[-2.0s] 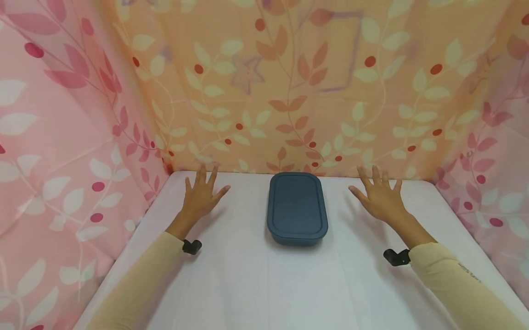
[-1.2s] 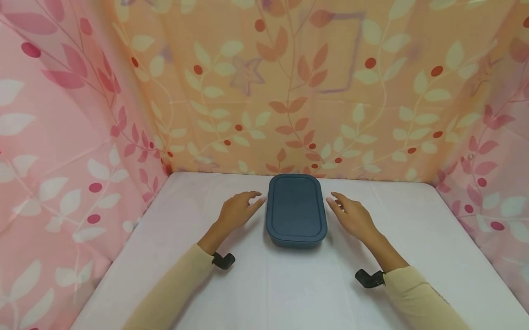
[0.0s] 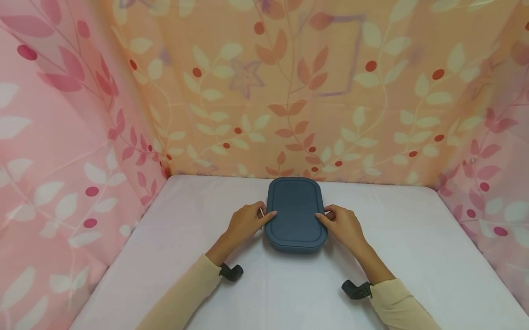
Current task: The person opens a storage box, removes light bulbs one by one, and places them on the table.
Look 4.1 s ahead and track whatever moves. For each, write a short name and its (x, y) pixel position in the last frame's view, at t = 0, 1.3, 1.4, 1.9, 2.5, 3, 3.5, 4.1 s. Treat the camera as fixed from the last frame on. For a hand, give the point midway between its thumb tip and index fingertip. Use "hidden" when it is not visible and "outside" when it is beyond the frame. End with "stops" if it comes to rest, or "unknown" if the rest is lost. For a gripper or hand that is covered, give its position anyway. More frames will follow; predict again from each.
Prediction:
dark blue box lid: (296, 212) (296, 210) (296, 210) (296, 207) (286, 206) (267, 205) (245, 206) (227, 209)
left hand: (269, 216) (268, 215) (268, 214) (267, 210) (259, 204) (240, 203) (217, 206) (198, 210)
right hand: (320, 214) (320, 212) (320, 212) (320, 211) (313, 212) (294, 210) (270, 211) (249, 215)

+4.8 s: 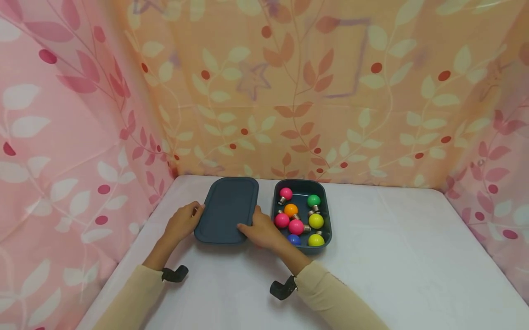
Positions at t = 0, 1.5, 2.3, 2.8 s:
dark blue box lid: (228, 210) (227, 221) stops
left hand: (200, 210) (200, 219) (200, 215) (213, 210)
right hand: (243, 217) (246, 226) (230, 231) (246, 231)

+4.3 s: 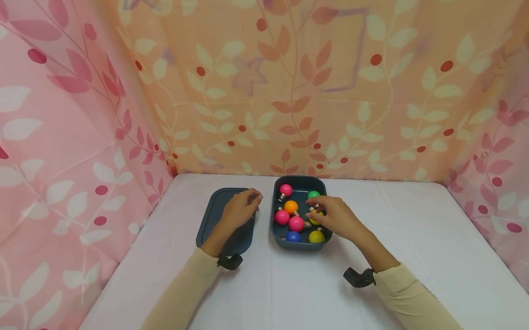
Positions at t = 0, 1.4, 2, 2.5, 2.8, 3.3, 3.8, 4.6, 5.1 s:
pink light bulb: (297, 224) (297, 224) (297, 224) (297, 224) (296, 224) (296, 225) (297, 218) (313, 202) (323, 196)
left hand: (262, 197) (273, 200) stops
right hand: (305, 212) (298, 221) (296, 224) (296, 226) (296, 227) (295, 228) (296, 221) (312, 202) (324, 195)

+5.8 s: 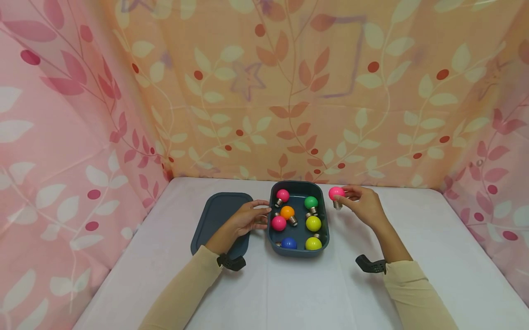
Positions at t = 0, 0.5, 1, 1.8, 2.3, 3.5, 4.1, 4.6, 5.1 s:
pink light bulb: (336, 195) (342, 198) (341, 203) (341, 205) (340, 205) (334, 206) stops
right hand: (338, 193) (345, 197) (345, 201) (344, 203) (343, 203) (338, 193) (315, 202) (297, 221) (292, 233)

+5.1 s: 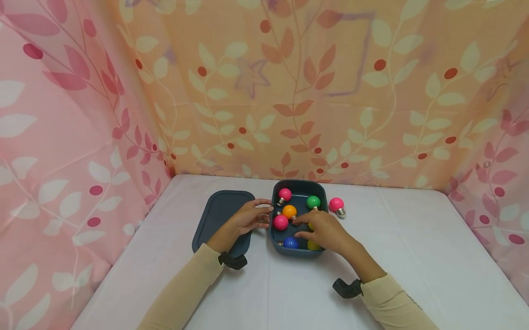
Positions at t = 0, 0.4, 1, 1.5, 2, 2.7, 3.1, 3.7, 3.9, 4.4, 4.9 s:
blue light bulb: (290, 243) (290, 243) (287, 241) (286, 240) (288, 239) (307, 211) (317, 203) (339, 196) (346, 195) (354, 199) (356, 205)
right hand: (293, 233) (292, 236) (288, 241) (287, 244) (287, 241) (307, 214) (317, 205) (340, 197) (347, 195) (356, 199) (357, 205)

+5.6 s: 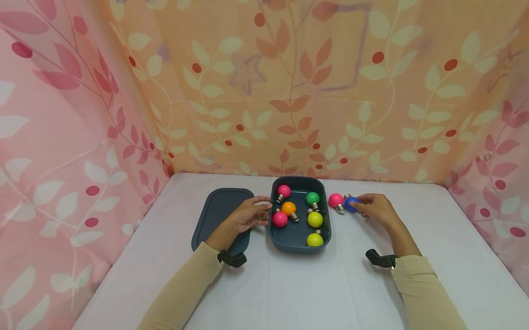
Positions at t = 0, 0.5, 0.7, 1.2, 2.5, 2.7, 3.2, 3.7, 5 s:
yellow light bulb: (315, 239) (315, 239) (315, 239) (315, 239) (315, 239) (315, 239) (315, 239) (313, 238) (310, 219)
right hand: (354, 202) (354, 202) (356, 200) (360, 190) (328, 195) (318, 203) (306, 228) (309, 239) (305, 216)

